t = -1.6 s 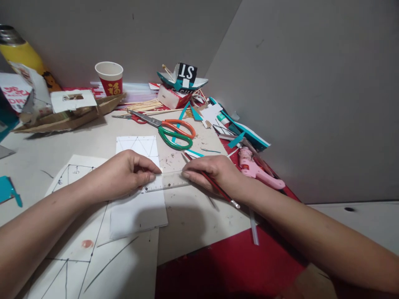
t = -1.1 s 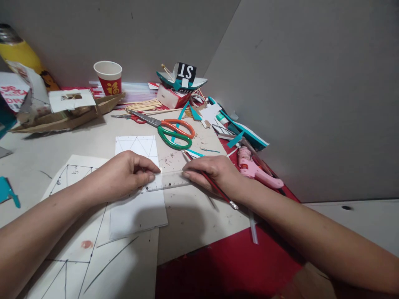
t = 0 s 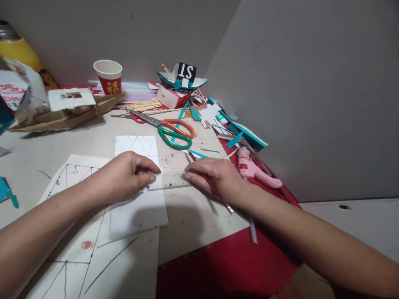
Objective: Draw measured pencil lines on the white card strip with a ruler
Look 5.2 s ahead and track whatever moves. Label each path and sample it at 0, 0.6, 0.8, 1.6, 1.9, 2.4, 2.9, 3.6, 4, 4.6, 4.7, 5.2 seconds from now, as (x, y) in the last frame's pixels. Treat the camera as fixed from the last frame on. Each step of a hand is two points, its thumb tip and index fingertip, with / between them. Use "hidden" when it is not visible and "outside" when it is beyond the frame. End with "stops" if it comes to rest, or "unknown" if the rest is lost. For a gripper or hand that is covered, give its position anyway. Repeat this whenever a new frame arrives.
red and black pencil: (210, 182) (209, 182) (209, 183) (210, 186) (223, 195) (194, 212) (198, 214) stops
right hand: (185, 174)/(186, 177) (185, 175)/(187, 176) (185, 175)/(188, 176) (187, 179)/(189, 175) (200, 183)/(186, 168) (160, 203)/(154, 201) (168, 202)/(159, 204) stops

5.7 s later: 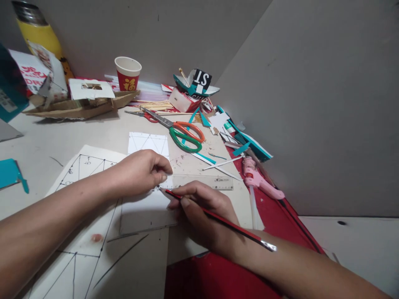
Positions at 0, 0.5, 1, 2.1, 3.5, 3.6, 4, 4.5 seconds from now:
clear plastic ruler: (193, 179) (193, 147) (222, 108) (197, 190) (157, 214) (157, 218) (144, 240) (141, 234)
red and black pencil: (215, 217) (248, 203) (351, 207) (293, 232) (244, 246) (230, 251) (216, 251) (217, 240)
left hand: (165, 178)/(171, 178) (162, 154)/(165, 150) (177, 148)/(182, 136) (165, 141)/(159, 116) (103, 190)/(98, 187) (105, 198)/(96, 197) (114, 253)/(112, 226) (100, 258)/(109, 239)
right hand: (178, 200)/(171, 197) (189, 193)/(186, 194) (268, 164)/(238, 158) (207, 200)/(190, 178) (192, 254)/(184, 223) (195, 252)/(185, 226) (198, 228)/(176, 228) (196, 230)/(183, 219)

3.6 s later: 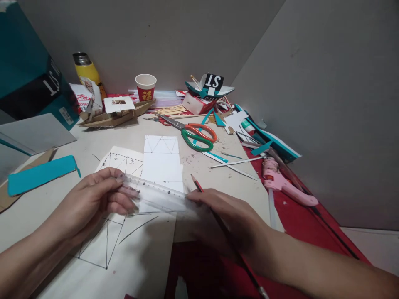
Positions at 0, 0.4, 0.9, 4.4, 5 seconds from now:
clear plastic ruler: (165, 199) (155, 215) (153, 211) (147, 232) (154, 232)
red and black pencil: (224, 230) (213, 230) (217, 224) (209, 202) (209, 204)
left hand: (128, 182)/(122, 180) (134, 219)/(133, 203) (125, 221)/(131, 211) (127, 244)/(145, 220) (134, 240)/(155, 220)
right hand: (196, 230)/(187, 207) (201, 213)/(180, 209) (201, 217)/(188, 204) (173, 207)/(172, 209) (173, 208)/(170, 211)

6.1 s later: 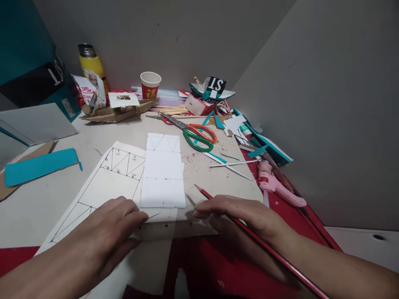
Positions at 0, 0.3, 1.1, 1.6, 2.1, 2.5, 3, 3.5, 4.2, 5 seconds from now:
clear plastic ruler: (150, 229) (153, 231) (185, 198) (174, 194) (169, 194) (169, 198) (168, 198) (168, 198) (168, 199) hidden
red and black pencil: (256, 238) (264, 234) (213, 203) (204, 211) (201, 216) (200, 218) (198, 219) (198, 219) (194, 221) hidden
left hand: (135, 231)/(151, 224) (136, 228)/(146, 237) (146, 157)/(147, 153) (155, 167)/(157, 162) (154, 168)/(158, 173) (154, 169)/(159, 173) (152, 172)/(157, 171) (151, 172)/(157, 170) (149, 173)/(156, 173) (152, 167)/(143, 164)
right hand: (209, 216)/(194, 213) (209, 214)/(199, 195) (183, 189)/(171, 180) (178, 192)/(167, 181) (180, 199)/(167, 187) (180, 200)/(167, 188) (178, 202)/(164, 190) (177, 202)/(165, 189) (177, 206)/(162, 189) unknown

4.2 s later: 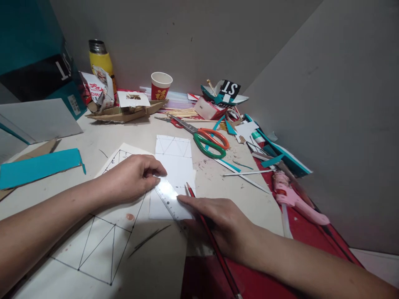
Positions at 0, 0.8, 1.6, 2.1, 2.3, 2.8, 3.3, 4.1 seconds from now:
clear plastic ruler: (180, 211) hidden (214, 202) (251, 166) (239, 172) (233, 177) (219, 197) (217, 189)
red and black pencil: (213, 240) hidden (259, 205) (309, 180) (315, 185) (299, 177) (266, 193) (250, 207)
white card strip: (173, 173) (173, 175) (180, 198) (149, 165) (154, 197) (163, 220) (154, 211) (147, 210)
left hand: (158, 179)/(165, 179) (161, 173)/(150, 169) (165, 160)/(160, 160) (134, 170)/(131, 170) (133, 224)/(122, 272) (173, 211)/(186, 180) (161, 213)/(164, 182) (195, 159)/(190, 151)

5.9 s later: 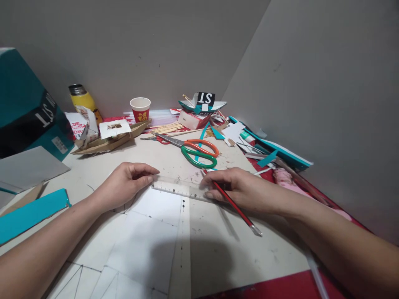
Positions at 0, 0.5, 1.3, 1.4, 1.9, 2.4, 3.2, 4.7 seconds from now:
clear plastic ruler: (187, 188) (188, 188) (192, 188) (193, 188) (196, 192) (202, 162) (198, 185) (189, 189)
red and black pencil: (230, 201) (231, 199) (240, 201) (242, 201) (233, 206) (255, 187) (257, 191) (236, 194)
white card strip: (144, 243) (144, 243) (144, 243) (144, 243) (144, 243) (142, 245) (155, 254) (153, 249)
left hand: (158, 178)/(159, 177) (158, 179)/(159, 177) (160, 180)/(161, 178) (162, 180)/(163, 178) (168, 181)/(167, 184) (161, 192)/(164, 184) (158, 212)/(159, 199) (165, 208)/(164, 201)
right hand: (205, 194)/(205, 196) (208, 195)/(210, 197) (215, 197)/(220, 200) (217, 197)/(221, 200) (212, 199)/(211, 199) (215, 179)/(224, 183) (211, 186)/(210, 194) (202, 185)/(205, 195)

